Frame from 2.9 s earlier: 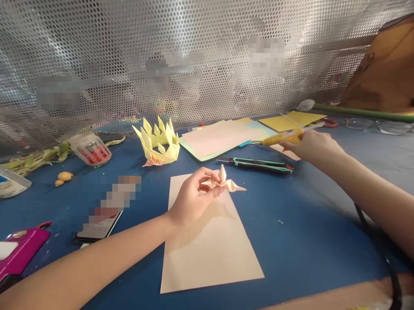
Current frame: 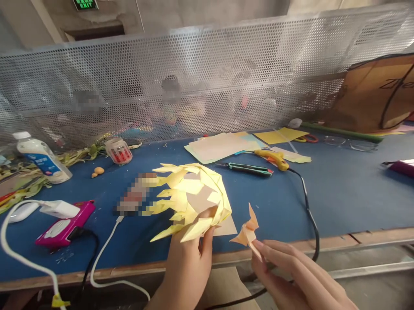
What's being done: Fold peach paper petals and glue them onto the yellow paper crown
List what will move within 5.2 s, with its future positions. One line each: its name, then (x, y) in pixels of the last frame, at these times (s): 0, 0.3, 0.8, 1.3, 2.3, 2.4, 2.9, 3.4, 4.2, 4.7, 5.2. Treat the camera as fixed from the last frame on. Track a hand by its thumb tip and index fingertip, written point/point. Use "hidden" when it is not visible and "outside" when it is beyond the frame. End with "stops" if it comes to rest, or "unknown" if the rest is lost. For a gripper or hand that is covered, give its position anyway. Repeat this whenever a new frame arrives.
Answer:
folded peach paper petal: hidden (239, 224) (231, 224) (229, 222) (230, 222) (230, 222) (225, 211) (224, 209) (220, 204) (229, 212) (235, 220)
yellow paper crown: (195, 201) (194, 205) (194, 206) (194, 205) (194, 209) (194, 209) (204, 190) (204, 193) (202, 186) (206, 196) (207, 199)
left hand: (211, 225)/(222, 208) (208, 231)/(224, 219) (207, 231)/(220, 222) (207, 231)/(221, 217) (215, 235)/(229, 222) (216, 235)/(226, 222) (224, 217)/(209, 194) (174, 228)/(160, 231) (214, 197)/(208, 188) (227, 213)/(206, 202) (231, 224)/(196, 208)

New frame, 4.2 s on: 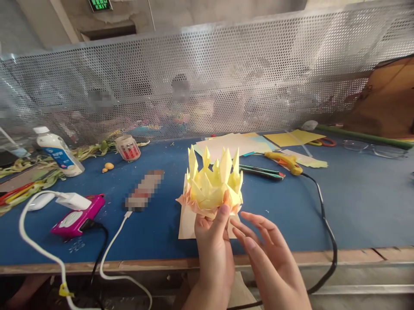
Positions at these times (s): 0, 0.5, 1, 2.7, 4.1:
yellow hot glue gun: (285, 161) (285, 161) (285, 161) (283, 159) (274, 141)
folded peach paper petal: (231, 207) (240, 216) (245, 225) (229, 218) (209, 189)
yellow paper crown: (212, 188) (216, 197) (216, 201) (219, 191) (206, 168)
left hand: (226, 199)/(217, 190) (238, 217)/(215, 203) (241, 228)/(203, 209) (225, 222)/(229, 215) (215, 192)/(216, 185)
right hand: (246, 235)/(245, 217) (246, 243)/(242, 224) (251, 249)/(243, 234) (282, 153)/(284, 150) (265, 156)/(272, 150)

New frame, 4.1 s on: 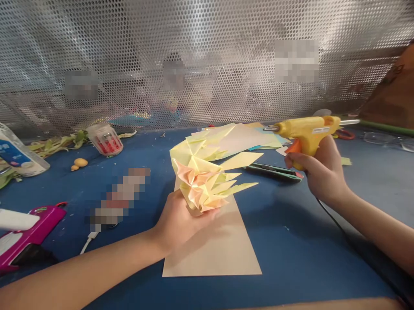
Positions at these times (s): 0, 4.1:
folded peach paper petal: (208, 202) (201, 209)
left hand: (217, 207)/(218, 196) (212, 210)/(209, 206)

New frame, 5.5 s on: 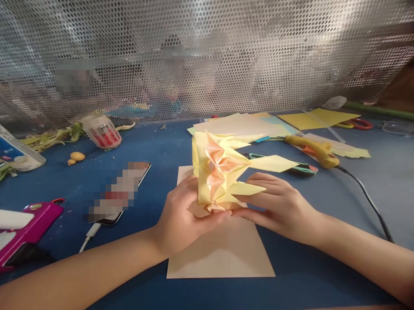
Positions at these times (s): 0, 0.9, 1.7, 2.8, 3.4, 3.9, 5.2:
folded peach paper petal: (219, 207) (222, 202) (223, 203) (222, 202) (222, 201) (223, 201) (226, 196)
yellow paper crown: (221, 171) (226, 167) (229, 167) (229, 167) (229, 167) stops
left hand: (227, 207)/(221, 199) (224, 202)/(223, 199) (226, 204)/(225, 201) (226, 203)/(226, 198) (225, 203)/(223, 196) (227, 206)/(227, 197) (225, 197)/(232, 191)
right hand: (235, 212)/(232, 205) (236, 203)/(234, 199) (238, 205)/(236, 202) (237, 204)/(236, 200) (236, 202)/(235, 198) (237, 201)/(238, 199) (233, 202)/(233, 206)

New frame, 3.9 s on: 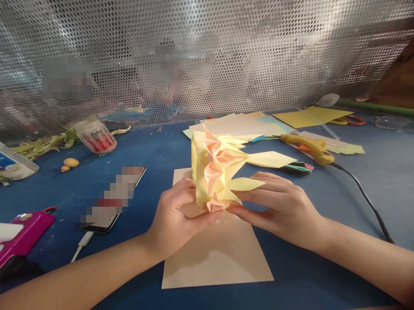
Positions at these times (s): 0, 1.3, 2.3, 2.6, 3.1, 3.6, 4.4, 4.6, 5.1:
folded peach paper petal: (216, 204) (218, 199) (183, 154) (174, 148) (173, 157) (168, 157) hidden hidden hidden
yellow paper crown: (219, 168) (221, 167) (185, 137) (175, 135) (172, 139) (162, 141) (166, 140) stops
peach paper sheet: (216, 239) (216, 239) (216, 239) (216, 239) (212, 223) (213, 230) (216, 187) (219, 184) (220, 208)
left hand: (220, 209)/(220, 200) (217, 200)/(224, 193) (179, 151)/(183, 149) (173, 153)/(168, 148) (176, 164)/(173, 163) (176, 168)/(174, 160) (180, 163)/(186, 159) (173, 157)/(190, 155) (208, 186)/(203, 175)
right hand: (230, 204)/(231, 202) (226, 205)/(227, 209) (250, 151)/(238, 152) (233, 171)/(228, 167) (222, 245)/(211, 177) (218, 219)/(215, 203) (237, 164)/(231, 162) (236, 164)/(233, 155) (229, 199)/(209, 184)

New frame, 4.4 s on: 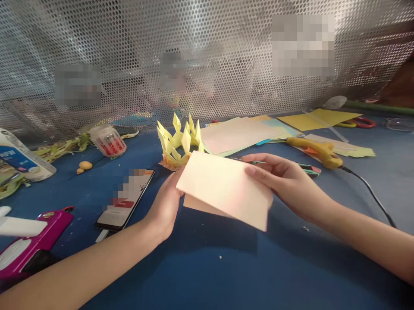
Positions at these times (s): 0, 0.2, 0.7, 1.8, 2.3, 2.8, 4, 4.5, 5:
peach paper sheet: (225, 189) (228, 186) (230, 208) (230, 207) (234, 211) (233, 212) (237, 231) (233, 226) (234, 229)
left hand: (191, 166)/(195, 162) (186, 161)/(199, 158) (217, 188)/(211, 177) (222, 191)/(222, 205) (222, 193)/(217, 221) (218, 188)/(211, 217) (227, 206)/(222, 230) (224, 202)/(215, 227) (225, 201)/(217, 228)
right hand: (245, 167)/(238, 165) (244, 167)/(240, 159) (239, 199)/(217, 186) (229, 209)/(219, 182) (234, 202)/(217, 178) (238, 222)/(245, 233) (252, 175)/(256, 198) (250, 173)/(260, 202) (252, 166)/(264, 196)

